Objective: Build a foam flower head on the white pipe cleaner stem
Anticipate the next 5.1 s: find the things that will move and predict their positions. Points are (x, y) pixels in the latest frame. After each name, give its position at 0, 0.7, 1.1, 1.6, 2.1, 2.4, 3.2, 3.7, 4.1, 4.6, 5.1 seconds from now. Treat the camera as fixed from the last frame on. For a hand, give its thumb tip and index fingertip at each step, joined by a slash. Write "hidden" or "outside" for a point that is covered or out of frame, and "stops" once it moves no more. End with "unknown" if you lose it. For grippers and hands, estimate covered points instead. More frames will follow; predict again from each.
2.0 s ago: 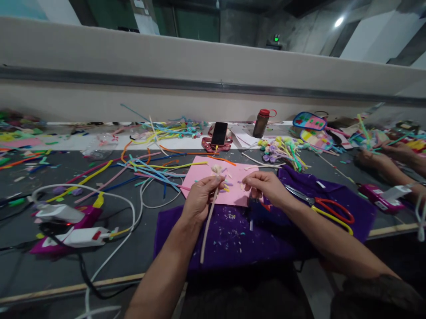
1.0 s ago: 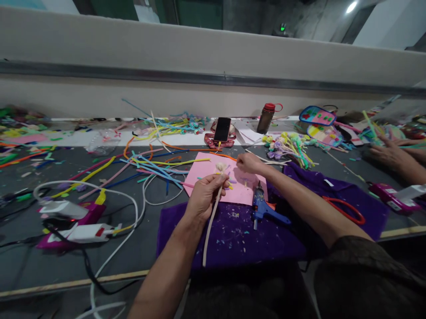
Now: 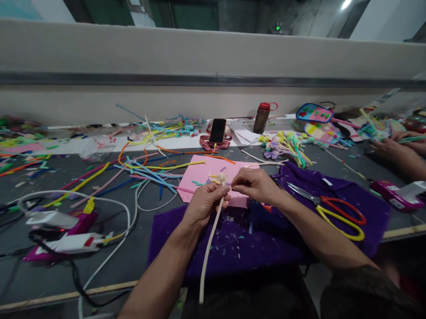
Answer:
white pipe cleaner stem with flower head: (212, 235) (213, 236) (207, 238) (209, 236) (207, 235) (210, 233) (209, 225) (221, 227) (224, 234) (222, 230) (221, 231)
blue hot glue gun: (259, 213) (259, 213) (259, 213) (259, 213) (259, 213) (261, 215) (274, 205) (288, 201) (263, 204) (258, 201) (257, 200)
right hand: (233, 189)/(232, 189) (233, 191)/(234, 193) (234, 193)/(234, 193) (238, 192)/(236, 193) (256, 186)/(248, 184) (270, 229)/(267, 209) (277, 218)/(272, 206) (287, 217)/(279, 224) (266, 223)/(259, 234) (262, 219)/(265, 239) (261, 216)/(260, 233)

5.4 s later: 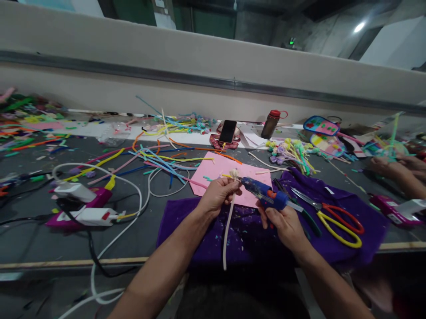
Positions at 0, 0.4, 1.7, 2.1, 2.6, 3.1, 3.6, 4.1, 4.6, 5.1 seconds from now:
white pipe cleaner stem with flower head: (229, 219) (228, 219) (224, 233) (217, 229) (216, 228) (216, 228) (214, 228) (211, 228) (211, 227) (226, 218)
blue hot glue gun: (265, 194) (265, 194) (265, 219) stops
left hand: (242, 182)/(239, 190) (242, 182)/(240, 190) (252, 195)/(247, 204) (255, 202)/(246, 212) (254, 204)/(248, 212) (253, 204)/(251, 211) (254, 204)/(252, 211) (252, 203)/(254, 209) (254, 203)/(254, 208) (248, 188)/(249, 188)
right hand: (267, 208)/(266, 226) (267, 210)/(269, 228) (263, 198)/(261, 198) (267, 192)/(264, 195) (261, 195)/(257, 198) (261, 193)/(258, 196) (260, 193)/(258, 194) (260, 194)/(257, 196) (261, 193)/(257, 194) (260, 190)/(257, 190)

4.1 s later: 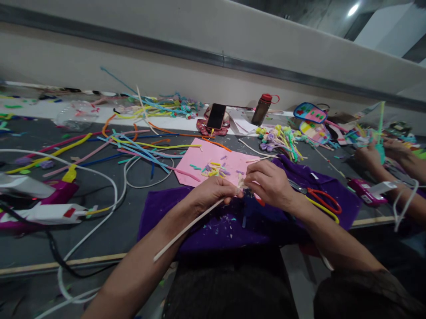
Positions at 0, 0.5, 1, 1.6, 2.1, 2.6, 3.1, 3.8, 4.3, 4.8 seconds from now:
white pipe cleaner stem with flower head: (196, 220) (197, 219) (213, 209) (212, 208) (210, 209) (209, 210) (208, 209) (219, 203) (227, 216) (218, 217)
left hand: (241, 192)/(243, 198) (242, 192)/(242, 197) (236, 177)/(237, 177) (236, 178)/(235, 181) (237, 179)/(232, 188) (236, 179)/(235, 187) (231, 171)/(230, 176) (229, 171)/(232, 170) (228, 170)/(230, 171) (228, 169)/(227, 173)
right hand: (249, 182)/(246, 184) (250, 182)/(246, 182) (249, 178)/(246, 178) (242, 170)/(240, 173) (240, 172)/(241, 177) (241, 172)/(241, 178) (248, 171)/(242, 178) (226, 178)/(225, 189) (228, 179)/(224, 187) (241, 165)/(239, 171)

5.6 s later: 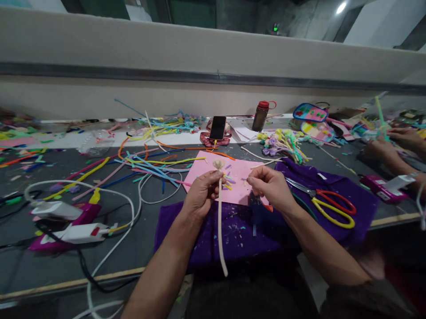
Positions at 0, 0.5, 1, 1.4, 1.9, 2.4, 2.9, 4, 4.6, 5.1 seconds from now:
white pipe cleaner stem with flower head: (220, 218) (227, 220) (219, 214) (217, 213) (227, 220) (227, 223) (228, 220) (234, 224) stops
blue hot glue gun: (260, 214) (260, 214) (260, 214) (260, 214) (260, 214) (270, 204) (288, 188) (263, 191) stops
left hand: (224, 174)/(224, 178) (230, 178)/(229, 179) (226, 174)/(225, 176) (224, 173)/(223, 175) (242, 185)/(240, 188) (246, 191)/(242, 195) (239, 182)/(239, 186) (235, 181)/(236, 184) stops
right hand: (249, 179)/(253, 182) (278, 208)/(279, 210) (281, 213)/(283, 216) (287, 211)/(283, 216) (276, 213)/(270, 206) (277, 213)/(274, 204) (289, 205)/(275, 203) (264, 206)/(265, 223) stops

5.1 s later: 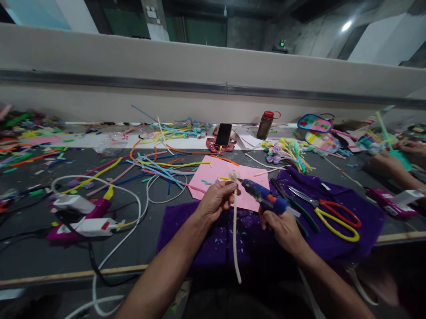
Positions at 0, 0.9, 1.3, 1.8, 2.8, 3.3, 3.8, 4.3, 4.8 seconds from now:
white pipe cleaner stem with flower head: (235, 227) (234, 229) (233, 228) (220, 217) (202, 203) (200, 203) (208, 198) (216, 219) (223, 227)
blue hot glue gun: (265, 198) (264, 198) (265, 200) (272, 206) (260, 222) stops
left hand: (237, 184)/(238, 189) (237, 184)/(238, 189) (237, 184)/(237, 188) (222, 175)/(222, 177) (202, 169)/(203, 170) (198, 169)/(200, 171) (206, 172)/(206, 172) (224, 180)/(225, 186) (230, 185)/(232, 187)
right hand: (265, 212)/(266, 230) (264, 212)/(266, 230) (265, 213)/(268, 232) (270, 222)/(270, 223) (223, 166)/(221, 168) (209, 166)/(213, 165) (223, 158)/(220, 159) (238, 184)/(237, 186) (237, 188)/(235, 190)

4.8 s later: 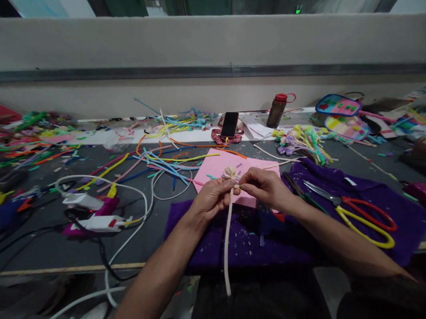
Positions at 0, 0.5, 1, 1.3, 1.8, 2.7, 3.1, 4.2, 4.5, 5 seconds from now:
white pipe cleaner stem with flower head: (228, 230) (231, 225) (228, 229) (227, 229) (222, 228) (203, 230) (203, 231) (204, 231) (202, 221) (207, 217)
left hand: (236, 182)/(238, 185) (236, 184)/(238, 187) (238, 185)/(237, 194) (239, 186)/(237, 194) (236, 185)/(234, 194) (240, 197)/(234, 205) (240, 198)/(235, 205) (241, 197)/(235, 204) (236, 186)/(236, 192) (228, 180)/(230, 181)
right hand: (243, 187)/(241, 188) (243, 184)/(242, 186) (242, 186)/(240, 189) (243, 187)/(245, 189) (243, 188)/(239, 186) (250, 186)/(248, 187) (249, 188)/(247, 189) (248, 187)/(244, 190) (257, 170)/(249, 166) (249, 179)/(244, 179)

